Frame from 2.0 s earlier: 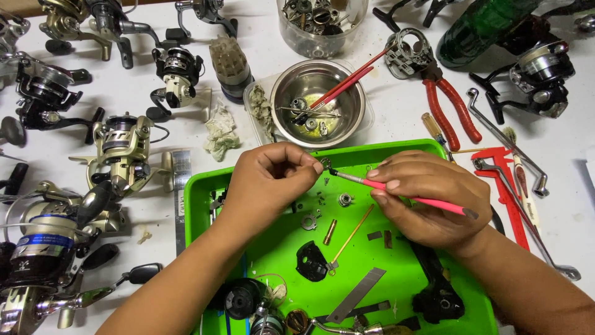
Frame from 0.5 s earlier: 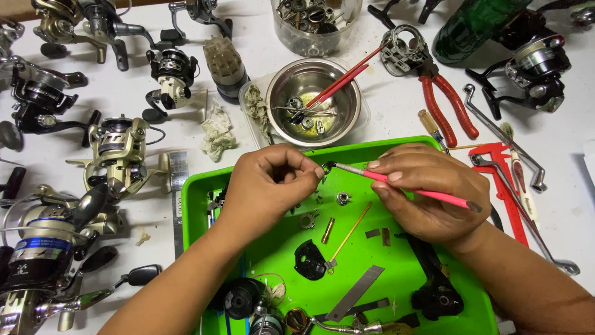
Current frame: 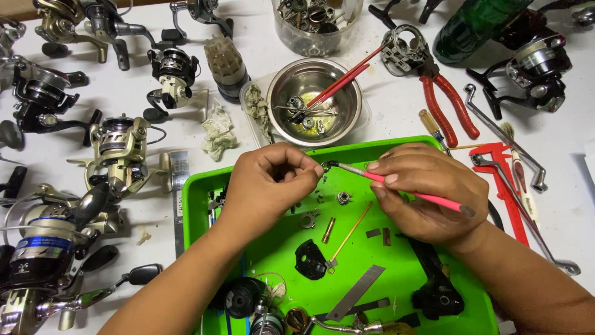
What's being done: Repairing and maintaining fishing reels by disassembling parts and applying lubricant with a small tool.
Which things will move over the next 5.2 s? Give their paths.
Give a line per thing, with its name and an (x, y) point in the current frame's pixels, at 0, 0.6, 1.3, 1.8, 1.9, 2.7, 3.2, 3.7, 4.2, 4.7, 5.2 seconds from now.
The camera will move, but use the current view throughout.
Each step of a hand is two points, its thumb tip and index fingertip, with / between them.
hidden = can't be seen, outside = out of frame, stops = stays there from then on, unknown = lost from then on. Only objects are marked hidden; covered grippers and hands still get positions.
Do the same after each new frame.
pink-handled small paintbrush: (401, 187) (405, 190) (369, 155) (356, 152) (360, 150) (354, 166) (412, 98) (396, 101) (379, 175) (376, 176) (387, 158)
small metal ball bearing: (324, 167) (325, 165) (319, 154) (325, 158) (328, 160) (333, 182) (310, 151) (304, 146) (310, 150) (309, 151) (314, 154)
left hand: (317, 173)/(317, 176) (317, 173)/(317, 176) (311, 161)/(309, 160) (319, 166)/(317, 165) (320, 168)/(319, 165) (323, 184)/(322, 186) (302, 154)/(302, 159) (298, 151)/(301, 153) (303, 156)/(306, 158) stops
right hand: (375, 182)/(389, 181) (375, 183)/(394, 182) (344, 167)/(339, 156) (336, 161)/(333, 157) (338, 160)/(336, 157) (343, 182)/(342, 188) (383, 108)/(378, 94) (375, 113)/(370, 94) (356, 181)/(357, 177) (359, 176)/(355, 181) (375, 166)/(374, 157)

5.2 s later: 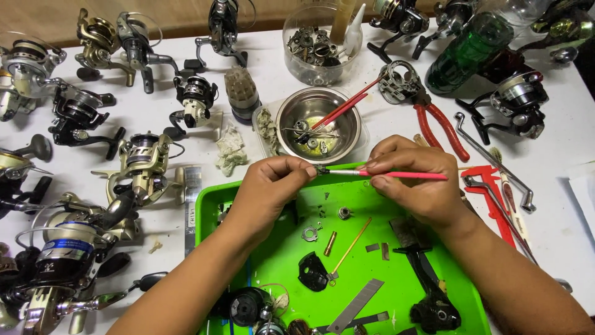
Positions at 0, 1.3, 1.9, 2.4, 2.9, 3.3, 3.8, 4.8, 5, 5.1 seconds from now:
pink-handled small paintbrush: (384, 174) (385, 176) (381, 185) stops
right hand: (373, 181)/(372, 172) (366, 179)/(367, 176) (364, 187)/(364, 186) (365, 186)/(365, 186) (368, 185)/(367, 190) (368, 189)/(367, 193) (367, 191)/(367, 196) (365, 191)/(363, 196) (365, 194)/(363, 198) (365, 187)/(363, 192)

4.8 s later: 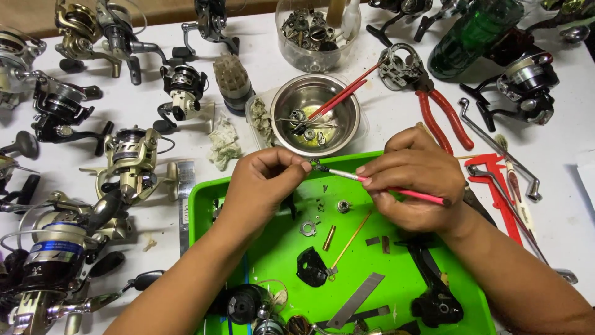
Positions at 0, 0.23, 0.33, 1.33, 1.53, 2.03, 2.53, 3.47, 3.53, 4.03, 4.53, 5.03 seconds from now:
pink-handled small paintbrush: (384, 185) (384, 187) (383, 182) (385, 187) (388, 181) (387, 186) (384, 189) (384, 189) (385, 190) (387, 182) (401, 159) (355, 160)
small metal ball bearing: (314, 164) (315, 164) (315, 164) (315, 165) (314, 164) (315, 167) (316, 168) (315, 166) (315, 166) (315, 166) (317, 165) (325, 172)
right hand: (365, 186)/(363, 192) (365, 189)/(362, 193) (365, 182)/(362, 187) (367, 186)/(366, 194) (371, 182)/(367, 189) (371, 186)/(367, 194) (369, 187)/(367, 197) (367, 190)/(363, 199) (370, 190)/(365, 198) (369, 181)/(366, 189) (385, 164)/(369, 161) (327, 189)/(338, 168)

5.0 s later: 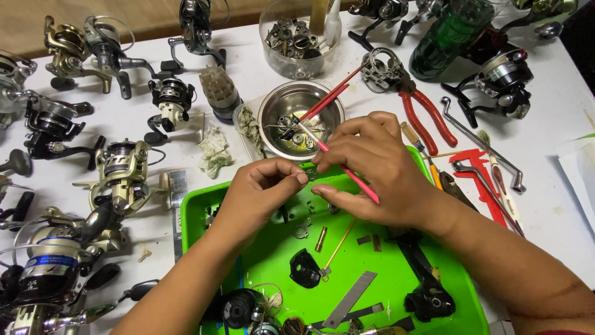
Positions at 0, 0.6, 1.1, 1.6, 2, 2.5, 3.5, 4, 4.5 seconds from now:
pink-handled small paintbrush: (337, 160) (338, 166) (333, 174) (382, 157) (366, 165) (367, 172) (370, 169) (366, 177) (364, 157)
small metal ball bearing: (311, 174) (316, 178) (314, 183) (295, 160) (297, 161) (298, 162) (296, 161) (295, 161) (311, 173)
left hand: (304, 177)/(304, 179) (305, 178)/(309, 181) (307, 183)/(307, 188) (286, 164)/(290, 170) (288, 164)/(293, 171) (289, 164)/(294, 170) (287, 165)/(290, 169) (288, 163)/(291, 167) (303, 179)/(306, 177)
right hand: (312, 189)/(321, 169) (324, 182)/(325, 173) (323, 189)/(320, 177) (363, 160)/(352, 150) (349, 167)/(339, 158) (349, 174)/(338, 167) (354, 172)/(345, 160) (350, 182)/(339, 170) (344, 167)/(341, 158)

